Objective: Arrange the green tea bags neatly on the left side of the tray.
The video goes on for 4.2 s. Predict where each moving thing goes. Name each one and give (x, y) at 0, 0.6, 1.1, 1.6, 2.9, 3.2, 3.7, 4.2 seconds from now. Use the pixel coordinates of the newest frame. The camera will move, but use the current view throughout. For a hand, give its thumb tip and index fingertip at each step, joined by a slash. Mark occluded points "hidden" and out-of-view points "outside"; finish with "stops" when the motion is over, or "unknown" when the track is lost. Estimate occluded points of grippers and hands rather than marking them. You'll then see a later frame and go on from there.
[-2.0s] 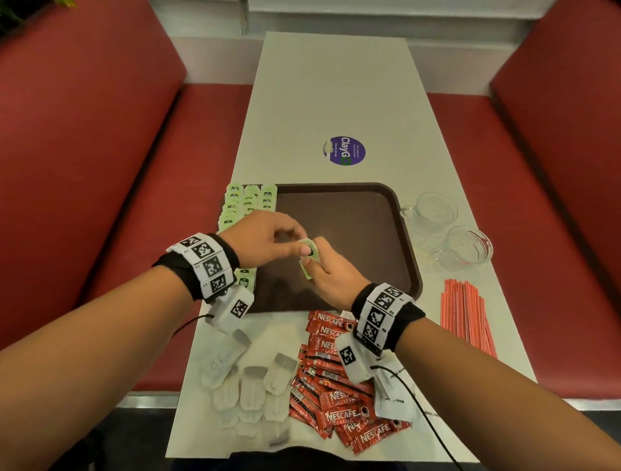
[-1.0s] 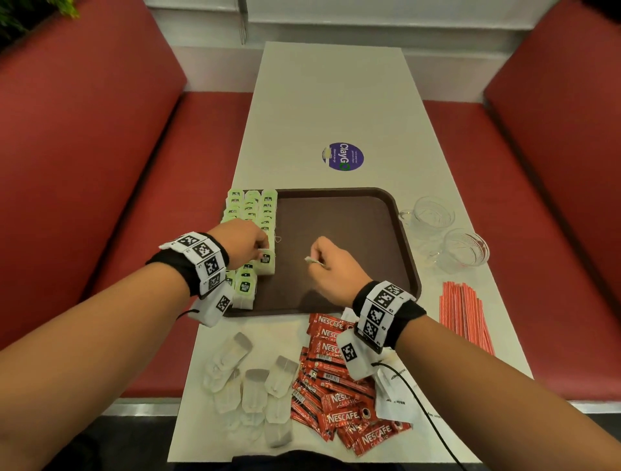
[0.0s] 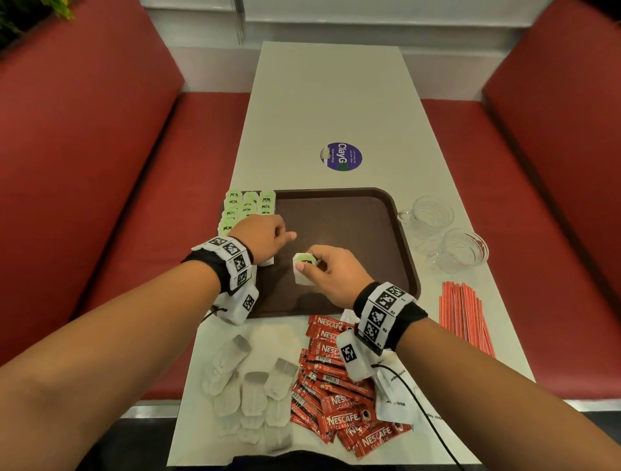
green-tagged tea bag: (304, 268) (289, 271) (265, 257) hidden (261, 264) (261, 264) (261, 264) hidden
green-tagged tea bag: (234, 353) (234, 353) (234, 353) (234, 353) (239, 350) (265, 334) (274, 300) (263, 268)
green-tagged tea bag: (281, 378) (281, 378) (281, 378) (280, 377) (287, 334) (286, 323) (294, 301) (301, 290)
left hand: (294, 232)/(280, 238) (284, 261)/(285, 261) (259, 246)/(258, 246) (275, 257)/(264, 247) (239, 340)/(250, 336) (254, 320)/(274, 323) (267, 295)/(270, 294) (256, 256)/(257, 250)
right hand: (298, 262)/(306, 270) (291, 284)/(295, 277) (280, 374)/(268, 350) (289, 369)/(284, 359) (280, 345)/(272, 327) (272, 341)/(270, 316) (276, 307)/(279, 305) (308, 282)/(297, 290)

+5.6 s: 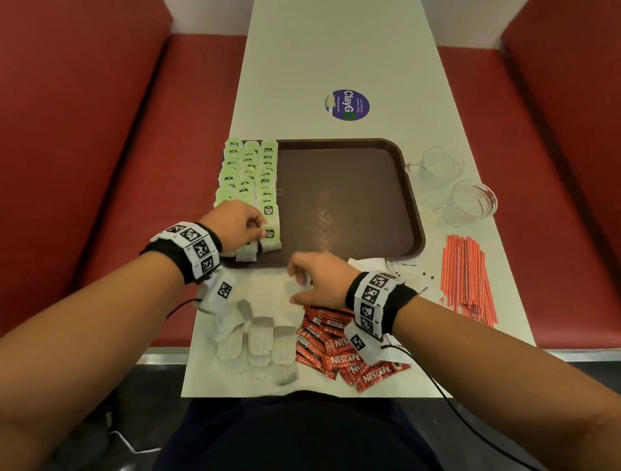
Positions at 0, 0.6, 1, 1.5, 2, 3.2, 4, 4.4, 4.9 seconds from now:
green-tagged tea bag: (261, 335) (261, 335) (261, 335) (272, 324) hidden (290, 251) (268, 232) (269, 230) hidden
green-tagged tea bag: (284, 345) (284, 345) (283, 336) hidden hidden (305, 248) (292, 238) (287, 235) (284, 230)
left hand: (265, 232)/(263, 232) (285, 216)/(269, 214) (284, 224)/(271, 223) (279, 353)/(267, 322) (283, 322)/(279, 303) (287, 242)/(284, 243) (264, 219)/(258, 216) (275, 243)/(265, 229) (279, 232)/(279, 226)
right hand: (290, 301)/(293, 277) (286, 370)/(286, 332) (281, 349)/(277, 338) (287, 303)/(292, 306) (293, 279)/(301, 278) (285, 258)/(295, 260) (291, 238)/(286, 241) (284, 235)/(280, 239) (278, 231)/(278, 241)

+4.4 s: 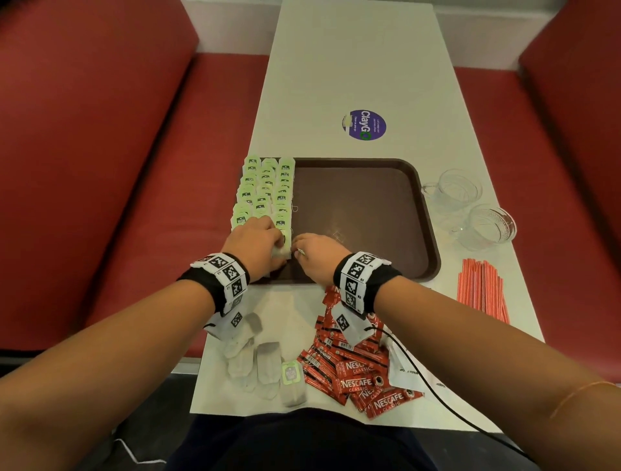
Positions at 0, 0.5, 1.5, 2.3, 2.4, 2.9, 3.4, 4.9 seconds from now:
green-tagged tea bag: (301, 253) (299, 248) (282, 254) (282, 252) (281, 251) (281, 251) (281, 251) hidden
green-tagged tea bag: (245, 330) (245, 330) (245, 330) (245, 330) (245, 330) (244, 334) (257, 310) (282, 255)
green-tagged tea bag: (269, 362) (269, 362) (269, 362) (269, 362) (269, 362) (267, 361) (278, 319) (300, 264)
left hand: (289, 260)/(280, 245) (295, 250)/(295, 244) (276, 244)/(275, 243) (274, 269)/(274, 258) (256, 288)/(259, 280) (236, 347)/(247, 324) (250, 307)/(252, 302) (286, 265)/(286, 250)
right hand: (298, 252)/(295, 256) (293, 249)/(293, 258) (308, 259)/(296, 254) (295, 273)/(290, 261) (281, 286)/(275, 281) (269, 386)/(266, 351) (278, 331)/(288, 325) (296, 269)/(298, 255)

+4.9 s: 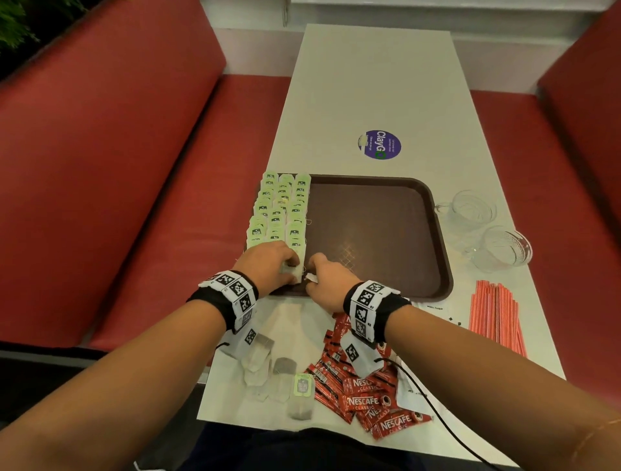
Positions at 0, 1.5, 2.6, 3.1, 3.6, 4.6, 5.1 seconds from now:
green-tagged tea bag: (311, 278) (293, 276) stops
green-tagged tea bag: (257, 353) (257, 353) hidden (244, 337) (251, 304) (308, 190) (299, 181)
green-tagged tea bag: (256, 375) (256, 375) hidden hidden hidden (352, 282) (352, 286)
left hand: (297, 278)/(298, 263) (289, 285)/(291, 272) (248, 372)/(251, 351) (246, 348)/(245, 350) (249, 298)/(250, 297) (307, 194)/(297, 181) (297, 185)/(290, 173)
right hand: (307, 282)/(310, 268) (309, 287)/(306, 271) (265, 380)/(254, 374) (262, 360)/(268, 362) (278, 298)/(280, 295) (340, 302)/(347, 294) (339, 302)/(345, 296)

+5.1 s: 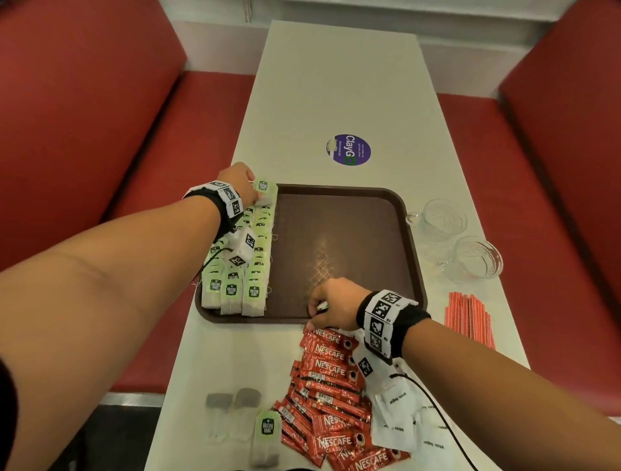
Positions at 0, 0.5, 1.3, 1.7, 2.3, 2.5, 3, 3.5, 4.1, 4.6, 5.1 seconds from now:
green-tagged tea bag: (321, 307) (322, 308) (288, 264) (252, 298) (255, 300) (250, 300) stops
green-tagged tea bag: (217, 416) (217, 416) (217, 416) (217, 416) (217, 416) (217, 416) (216, 397) (214, 380) (221, 346) (235, 339) (251, 347)
green-tagged tea bag: (244, 413) (244, 413) (244, 413) (244, 413) (244, 413) (244, 413) hidden hidden hidden hidden (264, 306)
left hand: (260, 195)/(253, 182) (257, 192)/(269, 196) (281, 258)/(281, 260) (251, 281)/(259, 282) (253, 301)/(247, 294) (240, 320)/(237, 315) (222, 451)/(230, 396) (208, 411)/(207, 394) (215, 350)/(207, 353) (231, 338)/(226, 344) (252, 351)/(235, 335)
right hand: (308, 326)/(315, 318) (308, 326)/(314, 318) (277, 271)/(285, 272) (287, 293)/(274, 294) (275, 305)/(271, 304) (258, 329)/(263, 322) (235, 436)/(241, 396) (247, 386)/(249, 379) (237, 368)/(245, 368) (240, 358)/(238, 332) (267, 311)/(275, 310)

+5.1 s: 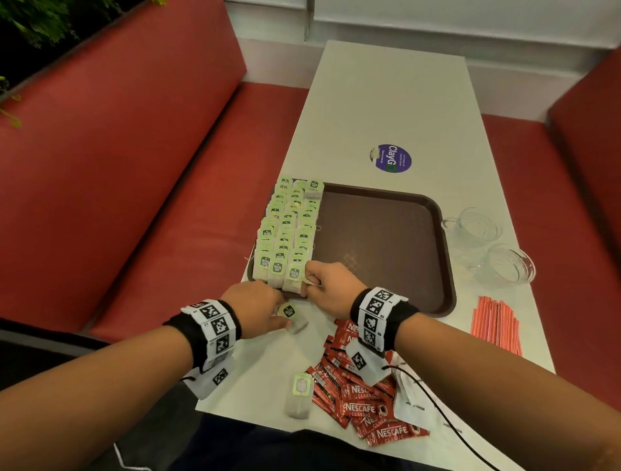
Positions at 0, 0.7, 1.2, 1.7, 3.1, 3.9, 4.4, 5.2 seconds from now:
green-tagged tea bag: (292, 317) (293, 290) (274, 276) (275, 276) (277, 275) (277, 275) (277, 275) hidden
green-tagged tea bag: (309, 282) (308, 295) hidden hidden (260, 266) (261, 271) (261, 271) hidden
green-tagged tea bag: (300, 395) (300, 395) (300, 395) (300, 395) (300, 395) (300, 395) (309, 352) (278, 272)
left hand: (294, 319)/(278, 306) (293, 295)/(287, 290) (268, 266)/(277, 260) (276, 282)/(276, 271) (266, 258)/(271, 246) (306, 363)/(303, 342) (302, 357)/(297, 347) (279, 274)/(272, 261)
right hand: (310, 286)/(319, 284) (296, 306)/(300, 298) (298, 280)/(310, 276) (295, 285)/(306, 277) (296, 278)/(307, 275) (309, 301)/(320, 295) (306, 366)/(312, 340) (334, 302)/(333, 296)

